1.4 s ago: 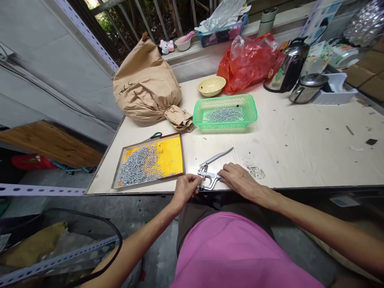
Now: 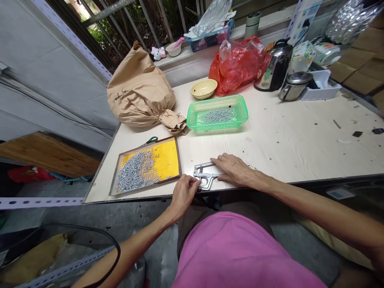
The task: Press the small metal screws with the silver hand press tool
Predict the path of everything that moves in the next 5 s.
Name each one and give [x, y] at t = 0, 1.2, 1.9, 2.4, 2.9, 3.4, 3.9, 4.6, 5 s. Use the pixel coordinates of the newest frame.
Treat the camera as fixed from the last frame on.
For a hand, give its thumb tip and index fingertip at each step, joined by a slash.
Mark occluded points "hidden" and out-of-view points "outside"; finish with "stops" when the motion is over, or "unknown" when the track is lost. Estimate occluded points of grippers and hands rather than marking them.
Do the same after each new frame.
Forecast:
left hand: [199, 181]/[198, 184] [212, 177]/[212, 170] [210, 177]/[210, 169] [211, 175]/[210, 166] [201, 166]/[200, 162] [203, 181]/[198, 190] [201, 185]/[197, 187] [156, 134]/[158, 138] [155, 150]/[156, 152]
right hand: [219, 178]/[213, 163] [209, 151]/[206, 146] [203, 134]/[199, 135] [210, 124]/[208, 117] [218, 178]/[219, 174] [215, 176]/[217, 177] [220, 178]/[219, 181] [224, 183]/[222, 182] [222, 181]/[220, 182]

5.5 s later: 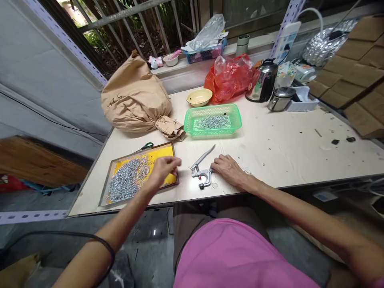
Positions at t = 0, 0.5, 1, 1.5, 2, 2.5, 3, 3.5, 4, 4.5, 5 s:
silver hand press tool: [204, 170] [204, 171] [205, 172] [205, 174] [208, 176] [207, 176] [209, 177] [216, 174] [215, 173] [207, 178] [206, 176]
left hand: [180, 161]/[180, 164] [200, 176]/[198, 184] [204, 179]/[196, 187] [205, 185]/[198, 190] [206, 189]/[200, 194] [206, 188]/[201, 195] [207, 188]/[201, 194] [217, 182]/[214, 166] [217, 177]/[213, 177] [233, 197]/[233, 185] [234, 227]/[234, 218]
right hand: [213, 169]/[214, 170] [214, 170]/[214, 171] [215, 170]/[215, 172] [215, 173]/[216, 175] [216, 163]/[212, 162] [212, 156]/[213, 159] [221, 181]/[219, 165] [223, 180]/[222, 169] [218, 176]/[221, 174] [216, 162]/[217, 162] [197, 195]/[200, 198]

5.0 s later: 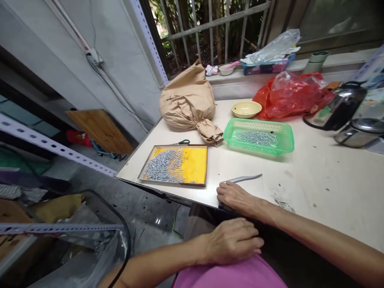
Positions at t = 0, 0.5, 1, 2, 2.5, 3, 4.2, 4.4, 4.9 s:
silver hand press tool: [235, 186] [233, 195] [236, 193] [236, 184] [236, 185] [236, 186] [246, 184] [234, 186] [239, 181]
left hand: [259, 252]/[261, 243] [181, 163]/[183, 163] [182, 159]/[182, 163] [231, 189]/[225, 196] [231, 194]/[223, 198] [231, 195]/[223, 199] [245, 190]/[243, 182] [253, 206]/[258, 199] [262, 247]/[269, 240]
right hand: [221, 201]/[223, 205] [249, 138]/[248, 129] [243, 201]/[243, 200] [249, 191]/[246, 192] [249, 192]/[246, 193] [245, 197]/[242, 170] [249, 191]/[248, 182] [252, 176]/[251, 177] [223, 200]/[224, 200]

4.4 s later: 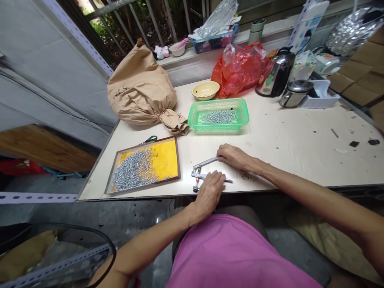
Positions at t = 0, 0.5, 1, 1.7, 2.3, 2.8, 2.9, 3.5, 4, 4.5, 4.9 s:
silver hand press tool: [205, 172] [207, 166] [200, 179] [203, 175] [206, 174] [206, 174] [206, 175] [207, 175] [213, 175] [214, 176] [205, 175]
left hand: [223, 185]/[227, 177] [232, 219]/[237, 211] [142, 161]/[145, 162] [148, 156]/[151, 157] [199, 178]/[195, 184] [202, 182]/[192, 189] [203, 184]/[193, 189] [202, 184]/[193, 191] [215, 183]/[215, 168] [215, 181]/[211, 177] [214, 185]/[218, 178]
right hand: [220, 157]/[220, 158] [197, 189]/[199, 188] [193, 142]/[191, 142] [214, 177]/[214, 177] [217, 181]/[216, 178] [217, 181]/[216, 179] [217, 180]/[217, 180] [216, 182]/[214, 165] [221, 182]/[214, 166] [219, 178]/[222, 180] [219, 175]/[218, 168]

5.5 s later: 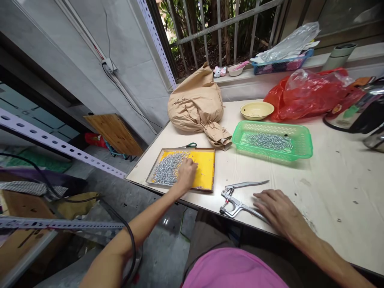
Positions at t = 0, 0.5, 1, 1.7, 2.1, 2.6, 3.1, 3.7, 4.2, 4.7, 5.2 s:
silver hand press tool: [239, 201] [239, 201] [238, 197] [239, 200] [239, 197] [239, 197] [238, 196] [240, 197] [240, 197] [250, 198] [254, 194]
left hand: [196, 168]/[198, 168] [186, 164]/[187, 167] [225, 193]/[222, 196] [219, 197]/[213, 198] [224, 192]/[219, 192] [233, 199]/[229, 203] [232, 201]/[226, 206] [230, 203]/[225, 207] [230, 203]/[223, 209] [247, 206]/[253, 188] [255, 199]/[250, 193]
right hand: [258, 204]/[254, 196] [253, 211]/[247, 204] [248, 207]/[241, 201] [236, 170]/[231, 167] [248, 185]/[247, 184] [253, 209]/[254, 210] [253, 208]/[254, 209] [254, 215]/[253, 182] [255, 211]/[256, 193] [257, 214]/[258, 190] [260, 198]/[263, 197]

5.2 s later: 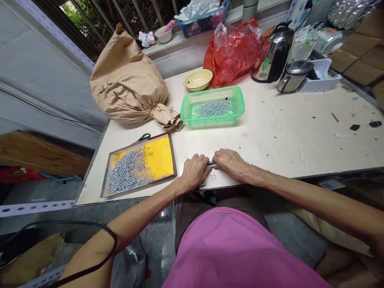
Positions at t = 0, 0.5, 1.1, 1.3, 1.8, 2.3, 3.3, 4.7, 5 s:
silver hand press tool: [211, 165] [203, 164] [199, 168] [198, 167] [195, 173] [199, 173] [200, 171] [201, 172] [207, 168]
left hand: [211, 170]/[207, 166] [216, 176]/[217, 165] [228, 208]/[230, 198] [177, 190]/[180, 186] [142, 167]/[145, 170] [149, 162]/[148, 168] [195, 179]/[191, 186] [195, 180]/[191, 188] [208, 179]/[208, 160]
right hand: [215, 167]/[217, 165] [214, 161]/[213, 156] [195, 184]/[198, 184] [193, 185]/[193, 186] [184, 175]/[182, 179] [205, 158]/[205, 159] [219, 173]/[215, 176] [212, 176]/[209, 163] [214, 176]/[208, 162]

